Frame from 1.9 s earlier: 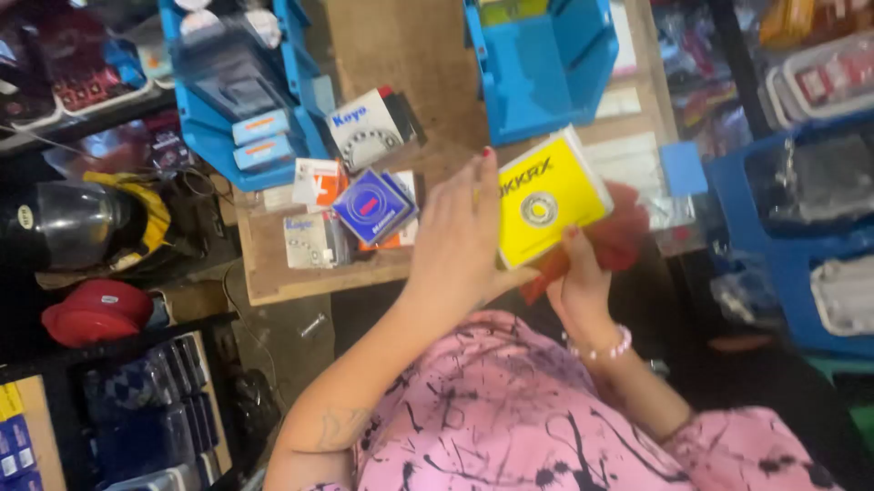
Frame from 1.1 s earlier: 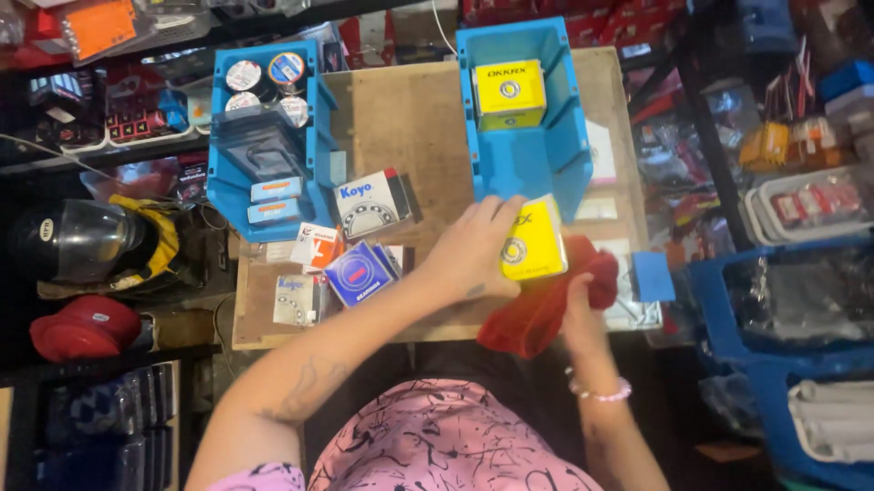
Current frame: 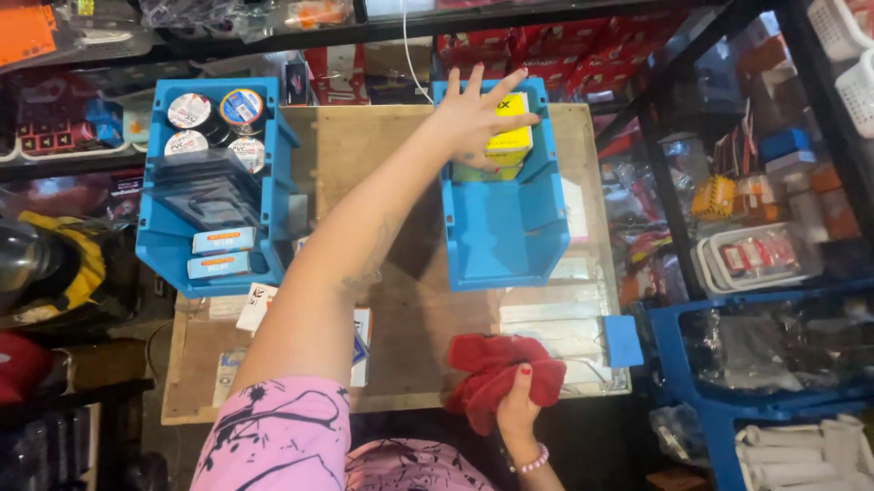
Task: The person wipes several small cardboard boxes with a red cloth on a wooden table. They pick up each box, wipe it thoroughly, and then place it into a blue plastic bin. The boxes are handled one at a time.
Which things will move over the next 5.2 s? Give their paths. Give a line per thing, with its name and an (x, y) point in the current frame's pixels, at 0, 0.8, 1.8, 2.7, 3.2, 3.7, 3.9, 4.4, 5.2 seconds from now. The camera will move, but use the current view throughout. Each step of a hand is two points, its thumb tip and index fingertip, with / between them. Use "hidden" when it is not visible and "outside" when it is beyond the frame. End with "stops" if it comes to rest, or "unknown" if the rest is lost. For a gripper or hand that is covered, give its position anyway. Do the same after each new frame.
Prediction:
red cloth: (503, 374) (499, 368) (454, 388) (633, 433) (491, 364) (479, 363) (474, 359) (473, 352) (484, 359)
large white, black and red Koyo bearing box: hidden hidden (346, 264) (471, 365) (448, 369) (447, 361) (447, 359) (450, 361) (456, 364)
left hand: (489, 168)/(537, 114) (512, 148)/(501, 80) (372, 252)/(350, 216) (479, 394)/(474, 323) (458, 408)/(420, 338) (456, 394)/(429, 339) (461, 394)/(434, 335) stops
right hand: (522, 366)/(521, 344) (512, 357)/(521, 346) (444, 403)/(426, 373) (727, 485)/(680, 423) (476, 427)/(470, 392) (446, 422)/(432, 376) (475, 408)/(448, 358) (448, 394)/(438, 352) (493, 367)/(481, 323)

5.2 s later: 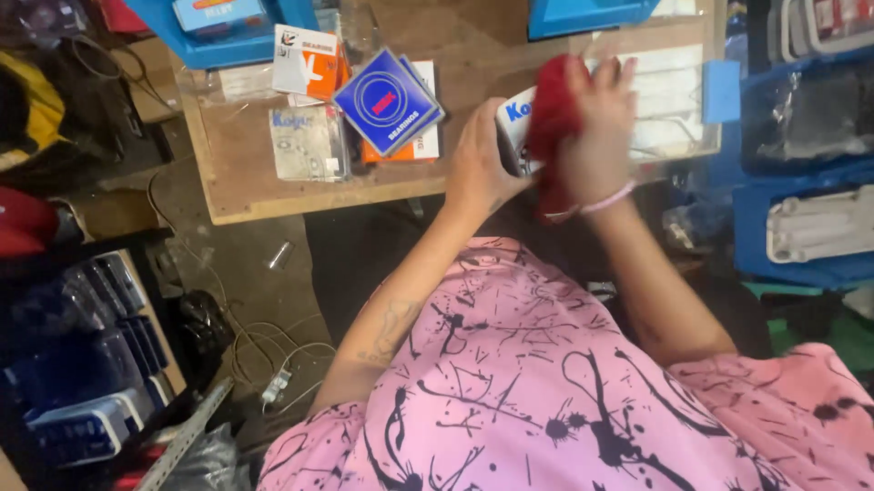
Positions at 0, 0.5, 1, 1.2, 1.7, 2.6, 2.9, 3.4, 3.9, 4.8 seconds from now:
red cloth: (554, 125) (546, 131) (553, 129) (624, 134) (538, 147) (536, 122) (545, 120) (577, 149) (527, 208) (527, 208)
large white, black and red Koyo bearing box: (526, 131) (515, 136) (523, 129) (543, 121) (547, 105) (554, 78) (519, 130) (527, 136) (539, 159) (526, 159)
stack of blue NSK bearing boxes: (386, 102) (386, 102) (386, 102) (386, 102) (386, 102) (386, 102) (386, 102) (386, 102) (386, 102) (416, 16)
left hand: (531, 167)/(499, 103) (521, 165)/(497, 105) (531, 166)/(501, 103) (541, 171)/(495, 106) (515, 167)/(497, 107) (525, 180)/(495, 106) (520, 176)/(494, 102) (538, 178)/(489, 114) (442, 214)/(420, 191) (453, 223)/(402, 188)
right hand: (565, 133)/(558, 76) (543, 149)/(550, 83) (581, 125)/(571, 75) (661, 92)/(660, 69) (525, 124)/(527, 59) (494, 153)/(485, 105) (531, 91)/(540, 52) (611, 126)/(605, 119) (518, 168)/(560, 90) (431, 64)/outside

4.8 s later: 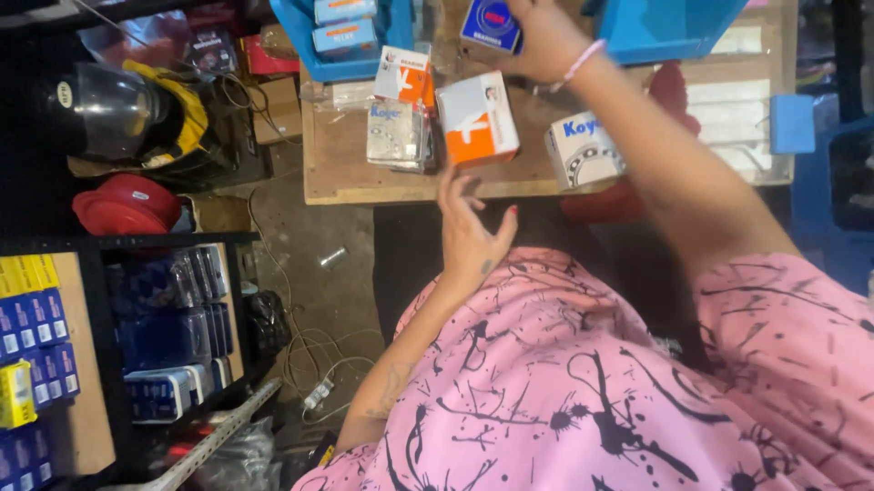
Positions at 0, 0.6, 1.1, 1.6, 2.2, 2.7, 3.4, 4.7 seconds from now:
large white, black and red Koyo bearing box: (587, 150) (585, 139) (524, 118) (512, 111) (515, 118) (593, 136) hidden (563, 104)
large orange and white KC bearing box: (477, 119) (490, 121) (476, 132) (476, 142) (492, 143) (505, 145) (575, 138) (513, 170)
left hand: (511, 211)/(467, 174) (520, 166)/(452, 124) (517, 169)/(460, 119) (514, 161)/(462, 113) (514, 174)/(458, 117) (521, 182)/(467, 119) (572, 201)/(525, 82) (528, 209)/(457, 141)
right hand: (501, 70)/outside (588, 182)/(596, 84) (528, 164)/(532, 67) (545, 161)/(552, 38) (543, 165)/(546, 72) (602, 186)/(638, 108) (563, 225)/(592, 139) (594, 154)/(592, 66)

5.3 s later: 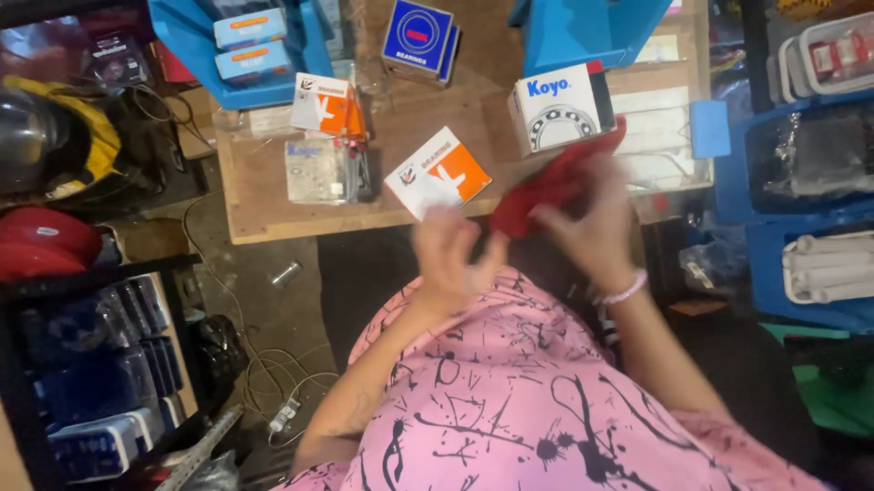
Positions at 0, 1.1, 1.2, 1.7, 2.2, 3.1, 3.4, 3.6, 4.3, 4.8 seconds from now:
red cloth: (557, 184) (424, 173) (426, 181) (458, 165) (498, 135) (496, 131) (490, 140) (482, 162) (609, 193) (467, 169)
large white, black and red Koyo bearing box: (563, 109) (425, 181) (412, 187) (445, 166) (466, 139) (466, 138) (464, 143) (458, 152) (468, 147) (424, 191)
left hand: (496, 227)/(466, 207) (441, 211)/(383, 156) (445, 212)/(387, 159) (465, 193)/(424, 144) (468, 184)/(430, 133) (486, 198)/(434, 138) (470, 190)/(428, 139) (483, 196)/(428, 138) (476, 191)/(438, 128) (434, 208)/(424, 173)
right hand: (551, 198)/(597, 161) (389, 166)/(383, 134) (405, 130)/(400, 107) (454, 139)/(456, 101) (446, 172)/(437, 154) (443, 193)/(428, 177) (445, 175)/(430, 150) (464, 102)/(457, 73) (660, 170)/(651, 150) (462, 181)/(464, 145)

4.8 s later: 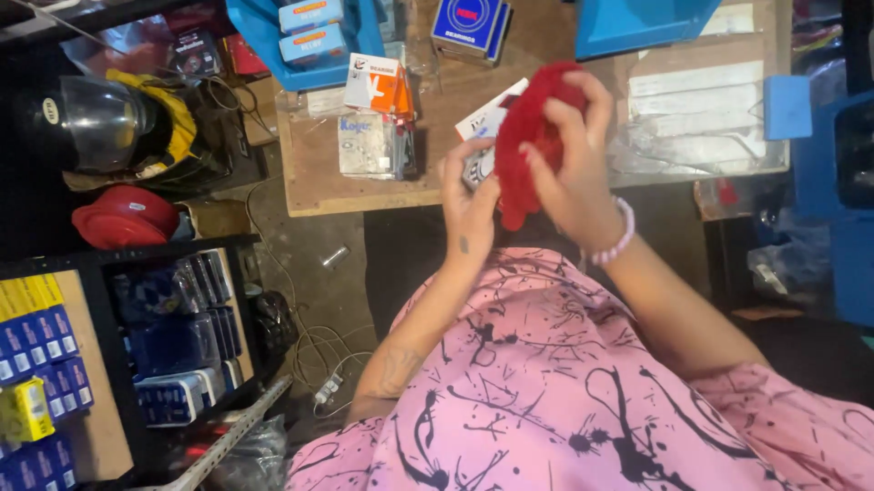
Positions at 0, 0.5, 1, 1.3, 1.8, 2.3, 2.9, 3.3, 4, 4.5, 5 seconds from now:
red cloth: (535, 136) (614, 116) (576, 121) (532, 160) (562, 112) (576, 97) (622, 119) (619, 106) (522, 134) (561, 121) (592, 128)
large white, black and red Koyo bearing box: (489, 161) (524, 158) (522, 158) (527, 148) (525, 166) (531, 162) (546, 148) (513, 128) (514, 141) (514, 150) (539, 142)
left hand: (497, 180)/(489, 146) (484, 167)/(487, 148) (552, 222)/(496, 141) (527, 195)/(499, 140) (534, 196)/(504, 136) (530, 196)/(508, 135) (546, 195)/(525, 120) (532, 169)/(490, 106) (524, 178)/(503, 130) (534, 174)/(501, 128) (565, 179)/(519, 117)
right hand: (528, 151)/(534, 114) (612, 121)/(628, 67) (567, 122)/(572, 86) (521, 179)/(521, 145) (535, 145)/(537, 114) (550, 122)/(550, 101) (575, 192)/(589, 88) (594, 130)/(619, 79) (513, 145)/(512, 106) (563, 123)/(555, 86) (588, 101)/(567, 63)

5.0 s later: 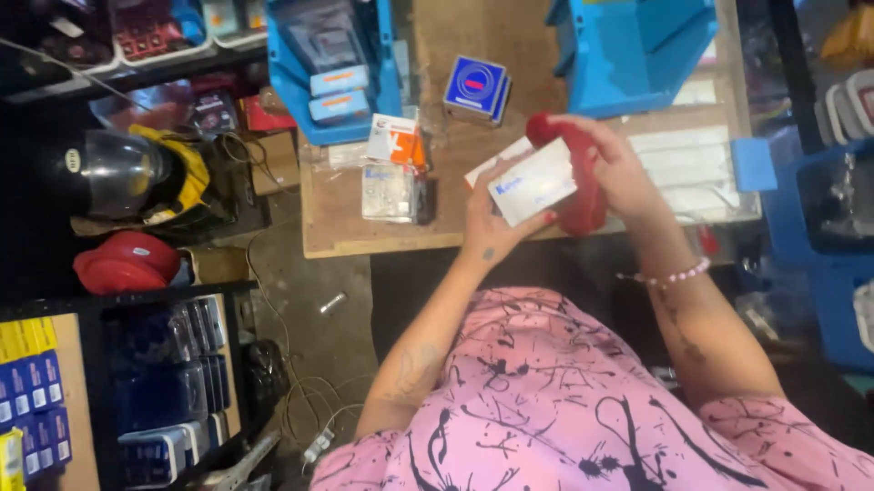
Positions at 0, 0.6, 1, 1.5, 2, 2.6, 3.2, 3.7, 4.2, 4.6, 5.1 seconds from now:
red cloth: (579, 170) (531, 139) (510, 120) (526, 190) (547, 157) (598, 136) (510, 201) (521, 167) (480, 159) (591, 168) (609, 152)
large white, black and red Koyo bearing box: (533, 183) (487, 185) (484, 190) (518, 161) (496, 180) (508, 193) (512, 173) (475, 180) (456, 189) (466, 177) (579, 204)
left hand: (557, 215)/(514, 161) (517, 207)/(469, 168) (520, 206)/(473, 171) (503, 208)/(468, 175) (525, 206)/(467, 173) (512, 232)/(497, 169) (508, 232)/(492, 180) (520, 221)/(469, 145) (458, 197)/(424, 165) (443, 191)/(421, 156) (578, 286)/(619, 186)
right hand: (574, 147)/(555, 116) (522, 179)/(506, 133) (498, 174)/(487, 157) (459, 215)/(456, 186) (566, 136)/(566, 108) (578, 136)/(601, 99) (481, 221)/(481, 205) (519, 215)/(506, 164) (502, 164)/(501, 159) (610, 162)/(628, 126) (602, 216)/(584, 181)

